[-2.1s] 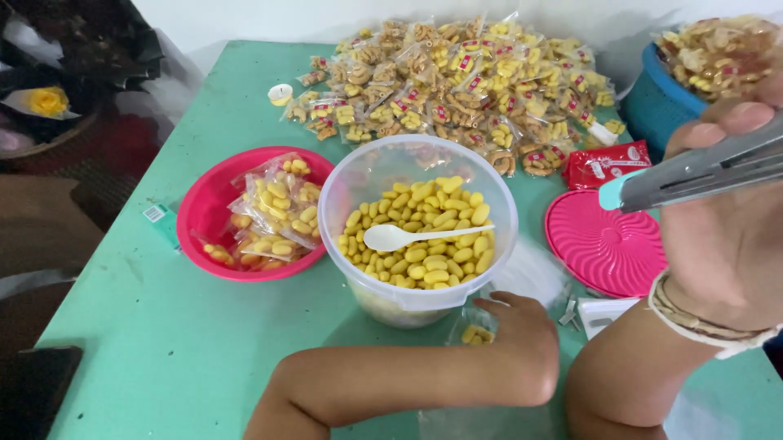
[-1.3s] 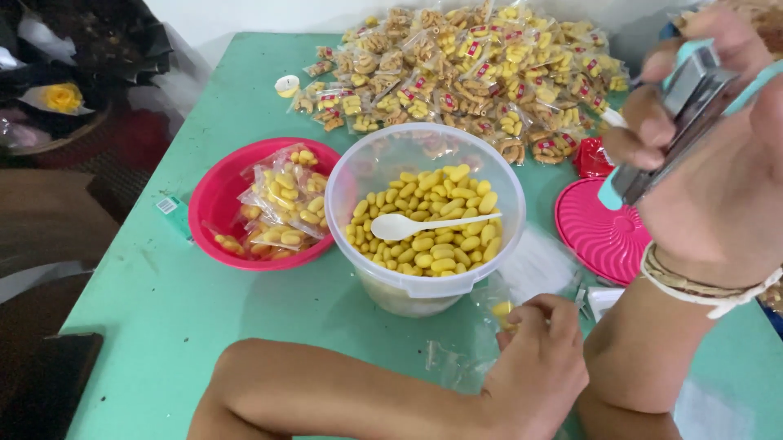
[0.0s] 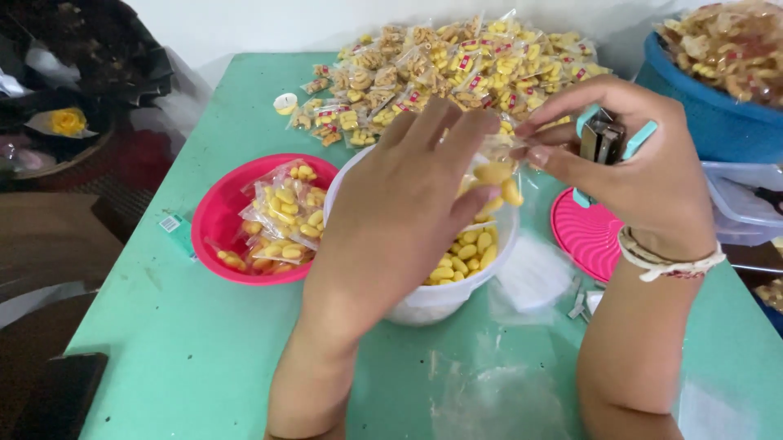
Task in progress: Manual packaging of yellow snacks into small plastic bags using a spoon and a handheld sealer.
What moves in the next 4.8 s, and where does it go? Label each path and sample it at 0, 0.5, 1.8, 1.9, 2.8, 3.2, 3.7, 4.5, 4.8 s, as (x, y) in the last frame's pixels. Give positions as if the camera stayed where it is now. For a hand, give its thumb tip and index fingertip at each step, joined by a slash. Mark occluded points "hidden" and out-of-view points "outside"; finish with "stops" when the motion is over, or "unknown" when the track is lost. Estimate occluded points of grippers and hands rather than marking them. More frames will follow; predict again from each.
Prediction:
teal and metal stapler: (606, 144) (575, 154) (604, 139) (608, 136) (512, 165) (516, 157) (528, 143) (522, 160) (526, 161)
small clear bag filled with yellow snacks: (495, 175) (460, 144) (494, 84) (503, 88) (509, 76) (519, 97) (490, 94) (524, 110) (528, 113)
left hand: (488, 197)/(490, 138) (449, 148)/(458, 128) (489, 135)/(454, 76) (495, 147)/(463, 79) (487, 136)/(453, 84) (491, 145)/(466, 104) (472, 131)/(443, 100) (496, 154)/(472, 114) (493, 158)/(480, 122)
right hand: (527, 148)/(532, 121) (514, 133)/(500, 130) (552, 102)/(572, 110) (559, 102)/(580, 110) (487, 176)/(509, 75) (491, 191)/(501, 108) (514, 185)/(529, 108) (504, 191)/(500, 129) (510, 174)/(512, 127)

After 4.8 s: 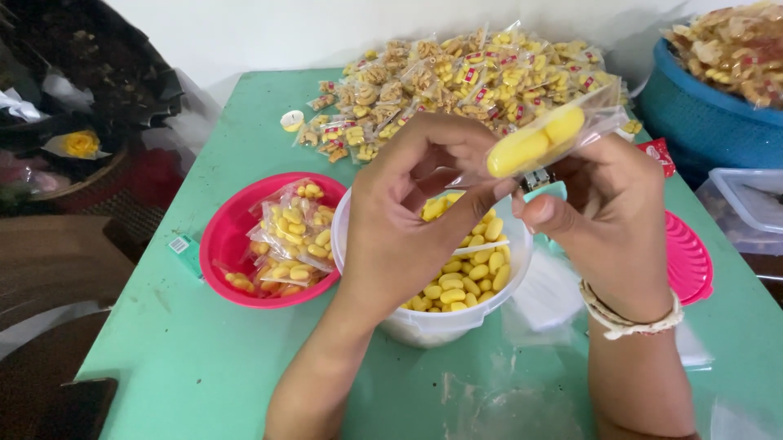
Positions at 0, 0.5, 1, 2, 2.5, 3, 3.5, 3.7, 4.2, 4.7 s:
teal and metal stapler: (540, 187) (552, 217) (541, 185) (581, 144) (517, 162) hidden hidden hidden hidden hidden
small clear bag filled with yellow snacks: (541, 138) (574, 162) (538, 121) (499, 101) (435, 90) (366, 92) (232, 260) stops
small clear plastic bag: hidden hidden hidden hidden hidden hidden hidden (559, 291) (569, 271) (586, 259)
left hand: (505, 187)/(491, 152) (504, 189)/(505, 166) (491, 175)/(476, 150) (480, 169)/(452, 129) (424, 172)/(388, 110) (354, 165)/(326, 106) (258, 204)/(247, 181) (284, 199)/(267, 177) (345, 212)/(332, 183) (370, 200)/(355, 174)
right hand: (523, 202)/(523, 150) (535, 192)/(529, 157) (554, 190)/(519, 141) (567, 142)/(568, 105) (499, 178)/(517, 175) (488, 193)/(494, 192) (531, 257)/(513, 228) (550, 282)/(538, 246) (576, 234)/(568, 238) (616, 231)/(611, 239)

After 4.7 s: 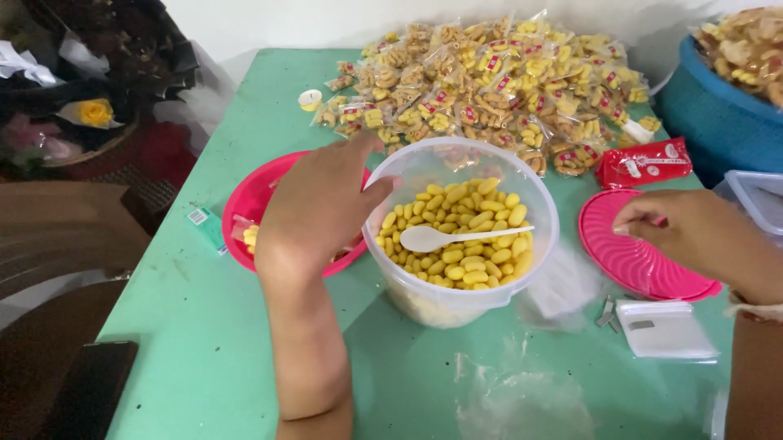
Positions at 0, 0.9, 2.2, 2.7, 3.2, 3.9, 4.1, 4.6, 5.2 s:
small clear plastic bag: (593, 251) (633, 149) (508, 173) (505, 165) (464, 117) (463, 118) (471, 115) (480, 130) (470, 127)
white plastic spoon: (453, 237) (453, 237) (453, 237) (453, 237) (453, 237) (437, 243) (441, 229) (457, 211) (445, 223)
left hand: (391, 179)/(376, 154) (469, 194)/(455, 121) (474, 183)/(481, 180) (468, 181)/(481, 175) (439, 154)/(444, 132) (452, 154)/(458, 131) (458, 154)/(462, 133) (463, 171)/(465, 140) (458, 168)/(455, 133)
right hand: (625, 224)/(619, 232) (683, 143)/(703, 115) (722, 250)/(698, 213) unknown

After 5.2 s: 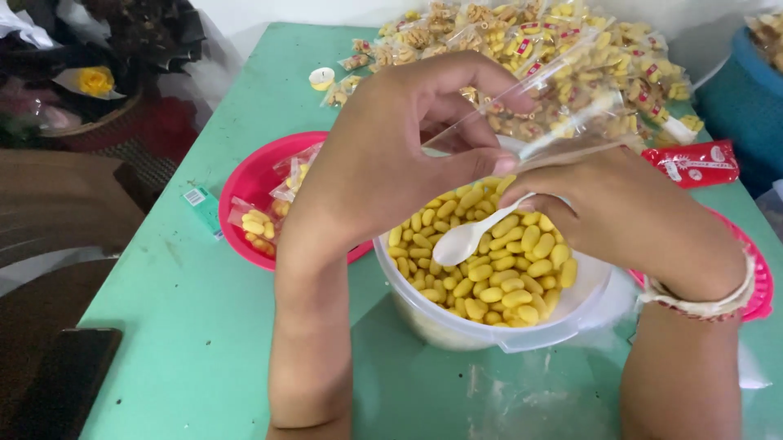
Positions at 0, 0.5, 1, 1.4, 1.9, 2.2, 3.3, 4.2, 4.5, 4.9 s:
small clear plastic bag: (544, 108) (534, 97) (494, 103) (481, 107) (477, 111) (476, 110) (483, 121) (476, 118) (473, 122) (462, 149)
white plastic spoon: (482, 227) (476, 264) (492, 225) (511, 203) (487, 242) (472, 263) (466, 251) (519, 243) (572, 233) (634, 196)
yellow oval snack piece: hidden hidden hidden hidden hidden hidden hidden (449, 277) (492, 253) (577, 201)
left hand: (520, 162)/(522, 115) (497, 158)/(508, 118) (479, 155)/(486, 109) (464, 156)/(465, 108) (461, 155)/(465, 110) (460, 155)/(464, 110) (468, 159)/(476, 126) (463, 160)/(467, 123) (459, 160)/(465, 127) (449, 172)/(457, 141)
right hand: (529, 200)/(505, 210) (507, 236)/(488, 248) (541, 199)/(517, 208) (566, 185)/(542, 184) (523, 220)/(503, 226) (504, 231)/(484, 243) (498, 229)/(481, 237) (568, 220)/(546, 213) (642, 215)/(607, 199) (730, 197)/(694, 178)

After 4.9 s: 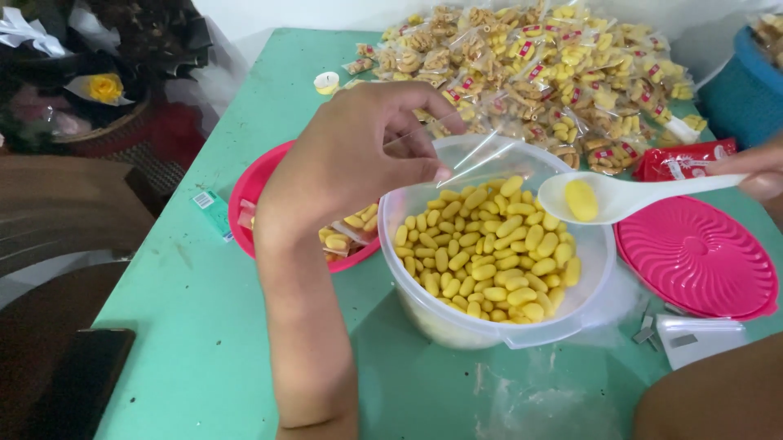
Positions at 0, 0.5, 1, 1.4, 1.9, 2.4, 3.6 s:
small clear plastic bag: (465, 149) (484, 161) (506, 171) (512, 155) (501, 174) (518, 155) (494, 88)
white plastic spoon: (639, 193) (632, 155) (582, 134) (614, 102) (568, 141) (611, 112) (654, 95)
yellow oval snack piece: (581, 199) (569, 159) (529, 148) (517, 152) (493, 177) (538, 146) hidden
left hand: (453, 171)/(460, 141) (461, 182)/(478, 156) (500, 179)/(506, 138) (496, 160)/(507, 133) (498, 167)/(505, 140) (495, 161)/(505, 136) (463, 112)/(470, 109)
right hand: (736, 193)/(699, 175) (717, 153)/(687, 131) (680, 124)/(661, 115) (737, 128)/(707, 96) (663, 132)/(632, 129) (740, 139)/(704, 106) (739, 111)/(736, 83)

